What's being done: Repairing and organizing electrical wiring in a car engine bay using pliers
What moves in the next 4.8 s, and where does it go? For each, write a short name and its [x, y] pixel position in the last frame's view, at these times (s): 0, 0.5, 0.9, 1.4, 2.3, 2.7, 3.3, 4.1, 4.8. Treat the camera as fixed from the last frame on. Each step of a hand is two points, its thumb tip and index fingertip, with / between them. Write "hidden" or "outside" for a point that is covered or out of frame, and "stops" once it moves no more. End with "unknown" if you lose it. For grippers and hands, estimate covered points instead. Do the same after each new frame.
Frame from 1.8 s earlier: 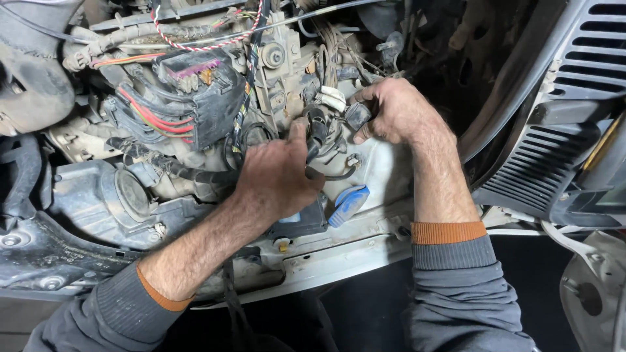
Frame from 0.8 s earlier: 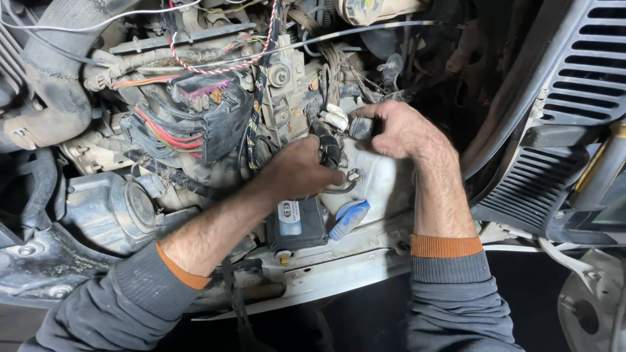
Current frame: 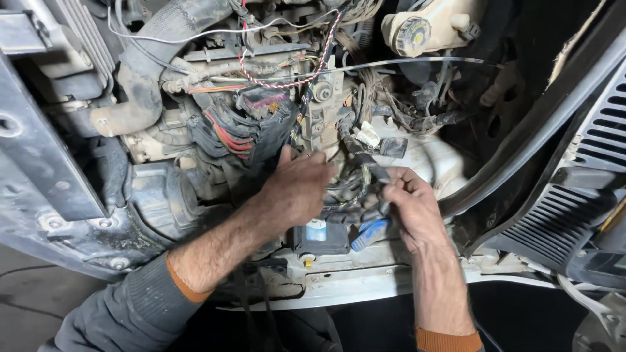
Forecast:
black spiral cable wrap: [372, 200] [391, 248] [386, 246] [400, 245] [396, 253] [394, 263] [376, 284] [312, 274] [404, 197]
black and yellow taped wiring harness: [328, 200] [355, 193] [355, 198] [327, 201] [327, 201] [306, 172] [350, 207] [346, 223] [353, 218]
left hand: [325, 198]/[336, 177] [329, 213]/[338, 188] [339, 224]/[339, 192] [287, 232]/[294, 231] [209, 303]/[233, 270] [346, 209]/[346, 193] [360, 186]/[362, 177] [377, 174]/[367, 187] [457, 165]/[462, 162]
right hand: [377, 197]/[378, 182] [405, 188]/[384, 180] [416, 187]/[394, 173] [430, 185]/[409, 165] [432, 193]/[396, 171] [416, 214]/[401, 185] [373, 218]/[380, 205] [366, 206]/[373, 215] [391, 191]/[393, 199]

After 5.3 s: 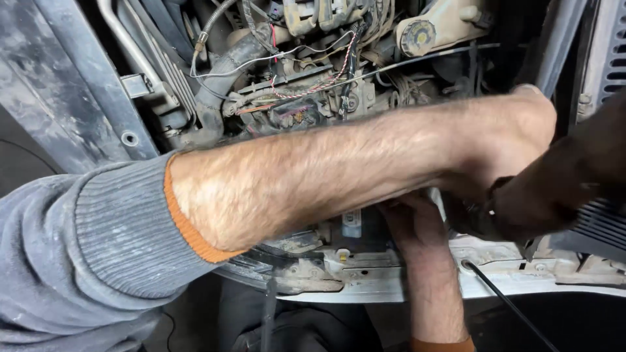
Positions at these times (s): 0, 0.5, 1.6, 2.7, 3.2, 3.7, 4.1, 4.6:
black spiral cable wrap: [402, 208] [388, 252] [419, 283] [301, 273] [318, 257] [360, 252] [360, 244] [314, 242]
black and yellow taped wiring harness: [360, 196] [351, 199] [327, 191] [361, 211] [371, 216] [346, 209] [347, 204] [371, 202]
left hand: [499, 196]/[494, 175] [359, 346]/[373, 302] [355, 220]/[351, 221] [355, 205]/[346, 200] [409, 179]/[398, 171] [352, 265]/[322, 288] [346, 276]/[330, 246] [374, 202]/[366, 193]
right hand: [393, 185]/[387, 158] [416, 185]/[387, 172] [396, 218]/[401, 214] [377, 208]/[379, 197] [376, 214]/[381, 192] [388, 220]/[377, 188] [377, 218]/[374, 201] [372, 209]/[393, 185]

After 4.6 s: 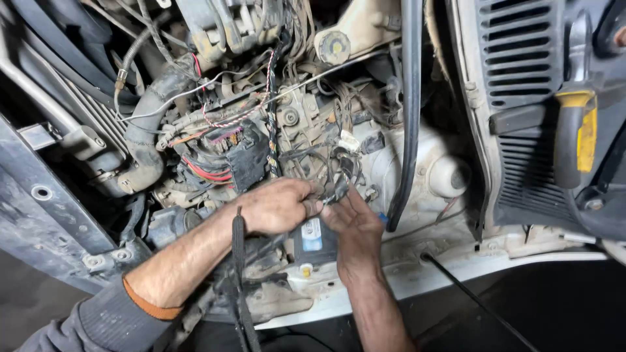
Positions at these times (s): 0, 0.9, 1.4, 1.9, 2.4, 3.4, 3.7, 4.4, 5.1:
black spiral cable wrap: [269, 246] [348, 176] [288, 230] [234, 208] [272, 183] [320, 113] [261, 159] [270, 144] [259, 119]
black and yellow taped wiring harness: [318, 198] [307, 202] [307, 197] [294, 195] [298, 165] [316, 176] [296, 174] [299, 138] [314, 137]
left hand: [319, 199]/[313, 191] [347, 181]/[338, 173] [276, 275]/[267, 231] [291, 219]/[283, 191] [298, 183]/[310, 188] [331, 183]/[336, 169] [332, 200]/[329, 161] [367, 195]/[378, 168] [347, 161]/[358, 166]
right hand: [321, 206]/[342, 179] [332, 193]/[338, 172] [341, 202]/[359, 164] [313, 202]/[303, 156] [332, 195]/[339, 171] [333, 151]/[338, 135] [288, 205]/[276, 174] [282, 161]/[291, 167] [289, 114]/[294, 131]

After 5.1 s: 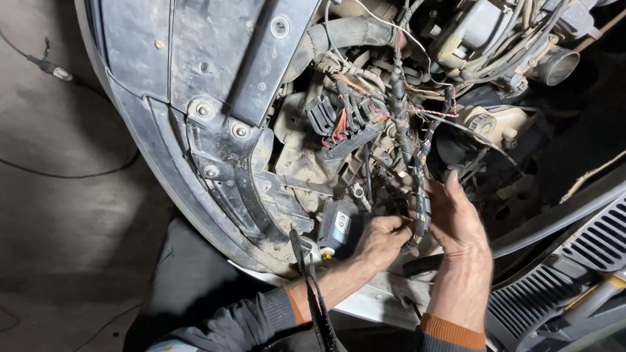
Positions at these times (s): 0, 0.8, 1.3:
black spiral cable wrap: [406, 147] [371, 179] [413, 200]
black and yellow taped wiring harness: [419, 196] [405, 198] [397, 208]
left hand: [416, 229]/[414, 238] [429, 247]/[418, 230] [417, 248]/[407, 241]
right hand: [444, 175]/[416, 179] [416, 210]/[411, 171] [410, 225]/[422, 205]

